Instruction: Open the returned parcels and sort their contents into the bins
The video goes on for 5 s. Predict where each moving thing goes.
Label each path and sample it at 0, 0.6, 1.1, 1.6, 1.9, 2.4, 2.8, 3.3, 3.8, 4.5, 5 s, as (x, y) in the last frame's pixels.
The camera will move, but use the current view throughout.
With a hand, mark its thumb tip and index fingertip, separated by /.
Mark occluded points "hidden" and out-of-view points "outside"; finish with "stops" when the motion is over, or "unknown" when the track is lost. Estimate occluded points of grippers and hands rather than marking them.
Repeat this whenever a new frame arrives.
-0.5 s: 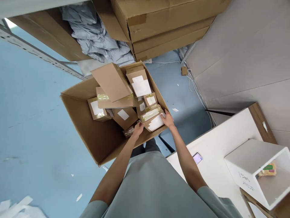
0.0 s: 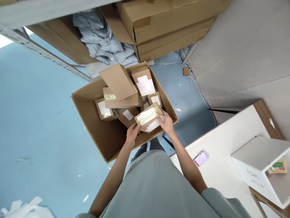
small parcel with white labels and yellow tape: (150, 118) (169, 154) (191, 182) (204, 187) (212, 190) stops
plain brown oblong cardboard parcel: (118, 82) (118, 82) (118, 82) (118, 82) (118, 82) (118, 82) (118, 82) (118, 83) (121, 103) (174, 164) (218, 199)
left hand: (139, 125)/(138, 125) (161, 179)/(160, 170) outside/(191, 212) outside/(209, 216) (205, 209)/(199, 196) (140, 167)/(141, 157) (123, 142)/(125, 138) (120, 100)/(117, 97) (114, 118)/(112, 113) (156, 176)/(152, 150) (201, 207)/(195, 180)
right hand: (158, 115)/(160, 110) (190, 167)/(188, 158) (220, 206)/(214, 195) unknown

